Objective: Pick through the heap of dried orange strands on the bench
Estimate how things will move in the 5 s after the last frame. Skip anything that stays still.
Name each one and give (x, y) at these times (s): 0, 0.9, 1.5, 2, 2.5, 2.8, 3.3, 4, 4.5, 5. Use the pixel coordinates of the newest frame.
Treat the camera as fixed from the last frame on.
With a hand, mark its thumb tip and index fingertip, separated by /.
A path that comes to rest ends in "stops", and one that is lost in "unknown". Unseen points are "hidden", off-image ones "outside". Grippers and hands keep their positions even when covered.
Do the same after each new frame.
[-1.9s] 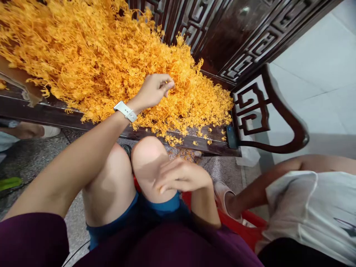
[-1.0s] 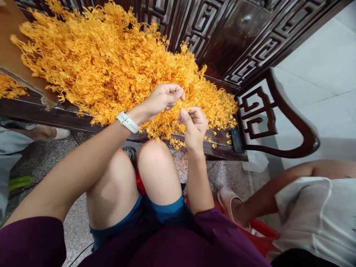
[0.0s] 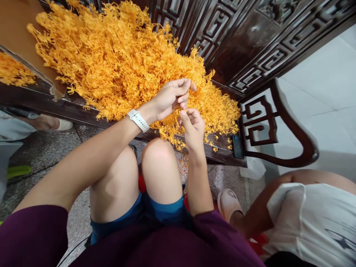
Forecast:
branching orange sprig: (181, 104) (167, 95) (176, 107) (166, 117) (172, 99) (176, 106) (174, 107) (177, 116) (172, 113) (171, 104)
left hand: (190, 81)/(193, 88) (163, 58)/(165, 67) (178, 69)/(180, 77) (180, 77)/(180, 82) (172, 64)/(168, 70) (177, 65)/(175, 74) (176, 69)/(176, 76) (178, 62)/(183, 76) (171, 62)/(170, 69) (161, 52)/(160, 61)
right hand: (181, 111)/(182, 114) (165, 189)/(162, 190) (191, 118)/(188, 125) (168, 131)/(164, 136) (171, 167)/(166, 166) (224, 117)/(218, 119) (194, 163)/(189, 164) (179, 121)/(180, 125) (177, 136)/(171, 143) (229, 130)/(202, 129)

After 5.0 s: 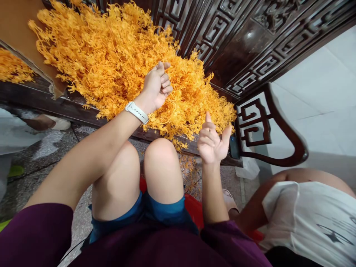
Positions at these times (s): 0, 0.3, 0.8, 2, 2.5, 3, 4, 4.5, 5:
branching orange sprig: (172, 105) (170, 109) (163, 117) (166, 110) (155, 112) (166, 99) (169, 103) (171, 106) (162, 117)
right hand: (229, 130)/(203, 130) (174, 124)/(179, 117) (167, 141)/(166, 146) (155, 142)/(168, 117) (159, 158)/(160, 162) (160, 237)/(161, 237) (165, 124)/(170, 109) (178, 123)/(185, 121) (160, 175)/(161, 174)

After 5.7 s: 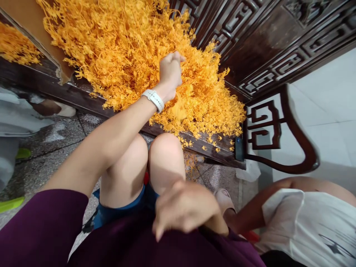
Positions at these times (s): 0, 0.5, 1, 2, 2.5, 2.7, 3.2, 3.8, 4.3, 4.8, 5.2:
branching orange sprig: (180, 102) (177, 98) (183, 111) (218, 99) (210, 96) (210, 98) (206, 73) (207, 101) (207, 103) (202, 95) (198, 88)
left hand: (179, 45)/(182, 55) (184, 44)/(185, 57) (198, 42)/(205, 64) (226, 109)/(216, 109) (209, 87)/(208, 90) (207, 92)/(211, 93) (201, 66)/(197, 71) (204, 92)/(206, 96) (206, 98)/(209, 98) unknown
right hand: (162, 226)/(160, 231) (269, 146)/(252, 130) (194, 118)/(185, 121) (218, 106)/(221, 108) (212, 111)/(209, 109) (208, 116)/(206, 114) (187, 167)/(182, 162) (212, 123)/(208, 121) (204, 113)/(194, 120) (186, 169)/(182, 174) (245, 135)/(220, 128)

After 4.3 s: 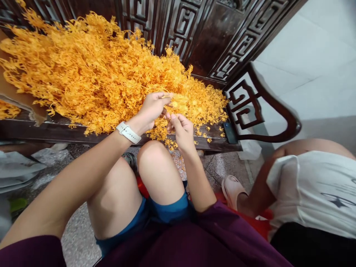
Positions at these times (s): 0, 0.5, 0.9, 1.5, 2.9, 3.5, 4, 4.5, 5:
branching orange sprig: (175, 104) (168, 98) (163, 93) (177, 102) (112, 48) (163, 72) (166, 93) (163, 105) (163, 104)
right hand: (173, 113)/(169, 122) (167, 172)/(167, 177) (217, 122)/(194, 122) (176, 117)/(171, 123) (164, 152)/(166, 160) (205, 109)/(186, 109) (166, 122)/(167, 120) (167, 127)/(173, 131) (169, 130)/(173, 133)

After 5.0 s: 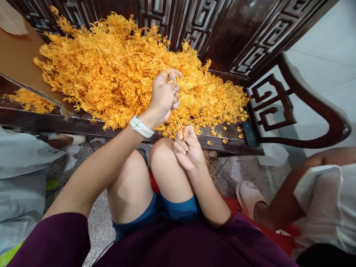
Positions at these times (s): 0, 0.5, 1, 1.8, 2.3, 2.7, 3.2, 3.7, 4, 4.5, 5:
branching orange sprig: (177, 102) (162, 63) (168, 66) (176, 70) (175, 85) (168, 79) (190, 97) (191, 104) (192, 110) (190, 104) (177, 85)
left hand: (176, 73)/(179, 72) (165, 62)/(172, 68) unknown
right hand: (183, 128)/(186, 132) (181, 130)/(187, 132) (186, 130)/(191, 132) (195, 106)/(186, 106) (172, 134)/(174, 144) (201, 131)/(194, 130) (202, 109)/(198, 111) (189, 114)/(196, 109) (192, 114)/(201, 109) (186, 114)/(199, 106) (180, 146)/(176, 139)

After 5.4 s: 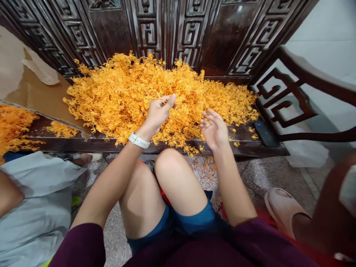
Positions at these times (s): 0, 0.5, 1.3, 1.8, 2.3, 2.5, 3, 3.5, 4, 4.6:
branching orange sprig: (176, 108) (183, 117) (181, 112) (186, 119) (191, 117) (191, 119) (154, 100) (178, 108) (185, 117) (165, 101)
left hand: (178, 92)/(175, 104) (190, 101)/(185, 111) (186, 99)/(178, 109) (197, 110)/(187, 116) (199, 99)/(193, 113) (200, 96)/(195, 112) (157, 76)/(157, 91) (182, 94)/(180, 106) (196, 101)/(191, 113) (161, 79)/(165, 95)
right hand: (209, 114)/(208, 111) (183, 125)/(182, 137) (210, 115)/(200, 118) (189, 124)/(191, 131) (195, 130)/(196, 136) (196, 130)/(194, 139) (191, 181)/(189, 184) (205, 118)/(194, 119) (190, 121)/(192, 138) (186, 180)/(182, 182)

